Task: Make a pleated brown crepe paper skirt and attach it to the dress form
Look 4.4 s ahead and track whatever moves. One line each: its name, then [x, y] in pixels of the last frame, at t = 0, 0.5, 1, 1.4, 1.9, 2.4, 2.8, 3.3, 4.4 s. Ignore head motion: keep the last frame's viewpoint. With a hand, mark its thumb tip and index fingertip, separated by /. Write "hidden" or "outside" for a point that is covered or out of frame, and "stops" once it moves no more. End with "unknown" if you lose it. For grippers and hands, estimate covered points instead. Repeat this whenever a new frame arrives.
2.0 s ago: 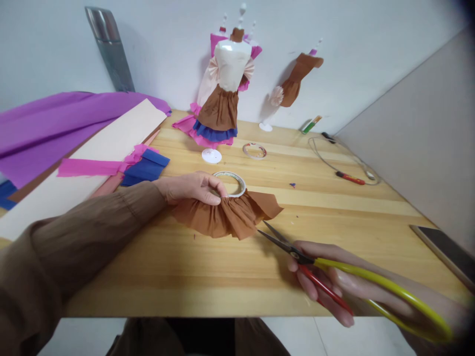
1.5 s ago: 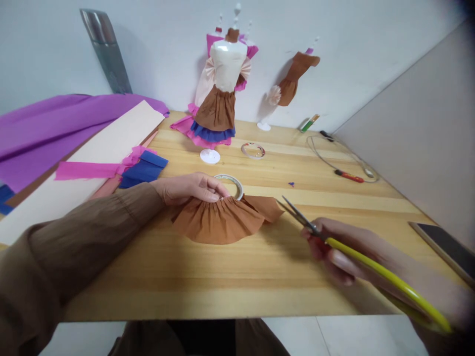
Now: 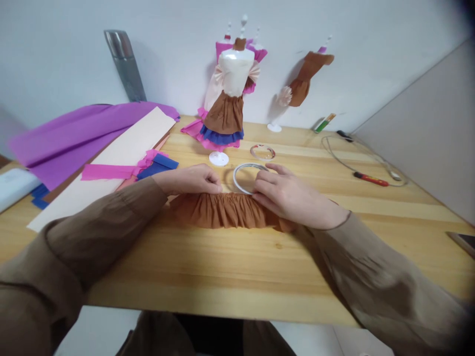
pleated brown crepe paper strip: [226, 211] [228, 206] [227, 208] [243, 193] [242, 186] [248, 178] [255, 184] [275, 170] [255, 197]
white tape roll: [250, 179] [254, 172] [250, 172] [265, 156] [270, 154] [273, 148] [255, 160] hidden [295, 144]
left hand: [221, 193]/[214, 198] [222, 191]/[217, 191] [222, 199]/[218, 201] [226, 179]/[219, 184] [211, 182]/[223, 173] [219, 167]/[218, 175] [208, 146]/[207, 156] [242, 169]/[231, 179] [264, 278]/[266, 271]
right hand: [252, 191]/[255, 195] [255, 186]/[255, 188] [256, 182]/[257, 188] [265, 170]/[265, 174] [268, 166]/[270, 170] [269, 163]/[271, 167] [267, 167]/[268, 174] unknown

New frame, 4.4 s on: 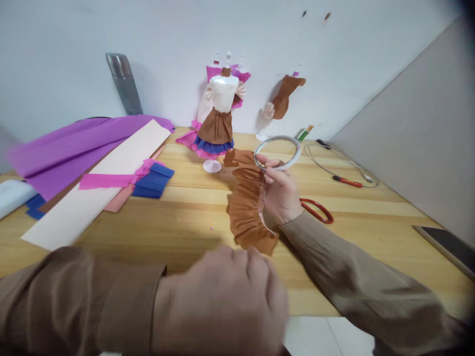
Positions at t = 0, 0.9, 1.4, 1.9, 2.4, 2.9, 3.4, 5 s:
pleated brown crepe paper strip: [246, 200] [245, 208] [237, 218] [232, 224] [228, 224] [226, 225] [230, 225] [229, 211]
white tape roll: [277, 152] [270, 163] [260, 175] [250, 185] [250, 180] [244, 188] [238, 196] [235, 194]
left hand: [256, 270]/[258, 265] [245, 186]/[240, 194] [242, 184]/[244, 189] [230, 184]/[236, 184] [226, 184]/[231, 185] [225, 183]/[230, 187] [231, 185]/[230, 191] unknown
right hand: [266, 170]/[270, 168] [254, 179]/[264, 173] [246, 184]/[254, 178] [235, 197]/[232, 180] [248, 184]/[248, 176] [259, 215]/[256, 218] [248, 211]/[241, 211] [239, 194]/[233, 202]

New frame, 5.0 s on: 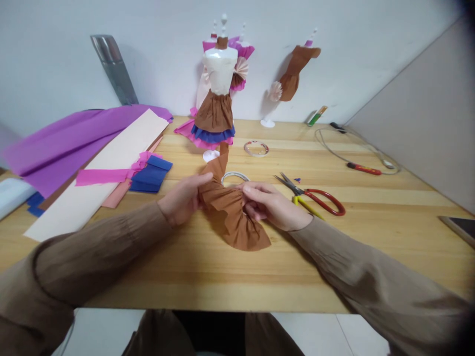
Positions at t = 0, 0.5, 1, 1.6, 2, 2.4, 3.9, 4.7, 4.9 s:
pleated brown crepe paper strip: [229, 206] [223, 224] [222, 220] [226, 218] [228, 219] [211, 220] [234, 225] stops
right hand: [239, 187]/[233, 195] [230, 210]/[228, 199] [233, 199]/[233, 209] [236, 200]/[239, 207] [238, 200]/[231, 202] [233, 249]/[217, 240] [244, 211]/[250, 222] [242, 218]/[253, 223] [241, 219]/[251, 224]

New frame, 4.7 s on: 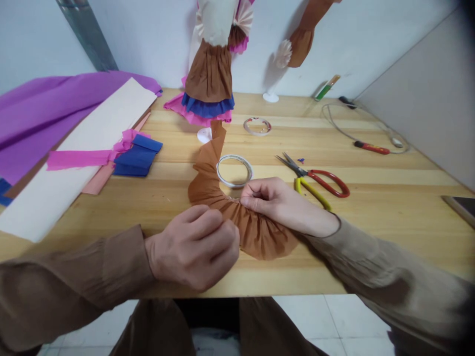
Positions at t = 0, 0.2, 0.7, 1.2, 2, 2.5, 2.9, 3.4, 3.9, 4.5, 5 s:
pleated brown crepe paper strip: [235, 214] [234, 214] [238, 214] [230, 208] [244, 216] [244, 216] [249, 222] [259, 227] [257, 229] [231, 216] [224, 220]
left hand: [232, 243]/[233, 238] [237, 250]/[245, 243] [237, 241]/[244, 237] [238, 250]/[242, 246] [222, 229]/[240, 216] [228, 215]/[238, 213] [230, 223]/[238, 225] [236, 231]/[252, 227] [237, 229]/[251, 227] [229, 180]/[234, 183] [224, 189]/[246, 185]
right hand: [240, 203]/[252, 208] [239, 204]/[249, 209] [237, 201]/[245, 207] [231, 193]/[237, 198] [232, 190]/[237, 195] [231, 189]/[240, 194] [232, 191]/[238, 197] [232, 192]/[237, 196] [231, 193]/[236, 198] [229, 194]/[238, 197] [223, 196]/[237, 197]

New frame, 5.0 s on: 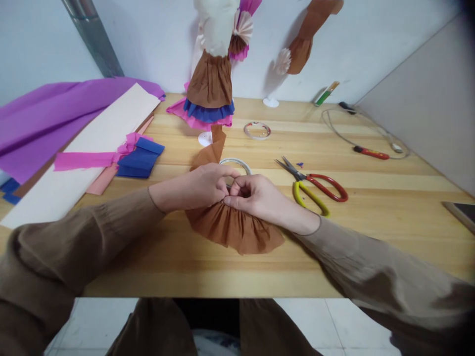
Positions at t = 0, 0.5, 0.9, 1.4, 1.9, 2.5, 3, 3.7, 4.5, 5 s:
pleated brown crepe paper strip: [223, 222] [223, 223] [221, 223] [224, 228] [224, 226] [229, 209] [223, 205] [223, 211] [223, 206] [224, 207]
left hand: [223, 191]/[244, 188] [224, 194]/[242, 189] [226, 195]/[243, 189] [220, 193]/[242, 184] [224, 193]/[241, 168] [240, 246]/[218, 261] [225, 211]/[213, 250] [237, 234]/[215, 253] [239, 236]/[218, 256] [245, 239]/[220, 265]
right hand: [222, 199]/[235, 200] [225, 204]/[239, 206] [231, 191]/[241, 209] [238, 216]/[246, 221] [242, 218]/[250, 223] [241, 190]/[252, 202] [237, 193]/[248, 204] [236, 194]/[247, 206] [240, 188]/[251, 201] [237, 189]/[244, 201]

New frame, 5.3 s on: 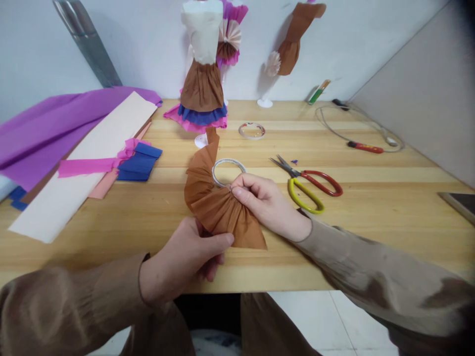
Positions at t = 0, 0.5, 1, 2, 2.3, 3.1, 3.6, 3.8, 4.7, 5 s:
pleated brown crepe paper strip: [217, 206] [213, 207] [214, 209] [218, 215] [233, 228] [233, 223] [209, 211] [202, 203] [202, 187] [202, 185]
white tape roll: [229, 173] [229, 173] [229, 173] [229, 173] [229, 173] [223, 180] [182, 173] [173, 169] [163, 154] [166, 160]
left hand: [239, 238]/[219, 260] [250, 248]/[229, 259] [255, 249]/[236, 256] [264, 337]/[235, 350] [221, 185]/[221, 193] [215, 186]/[210, 192] [182, 184]/[184, 191] [177, 176]/[178, 182] [174, 166]/[175, 171] [176, 165]/[175, 170]
right hand: [231, 188]/[239, 198] [229, 191]/[234, 201] [228, 192]/[232, 200] [236, 201]/[245, 209] [251, 216]/[259, 223] [256, 209]/[264, 214] [234, 194]/[242, 201] [226, 188]/[235, 195] [226, 168]/[235, 174] [221, 167]/[230, 173]

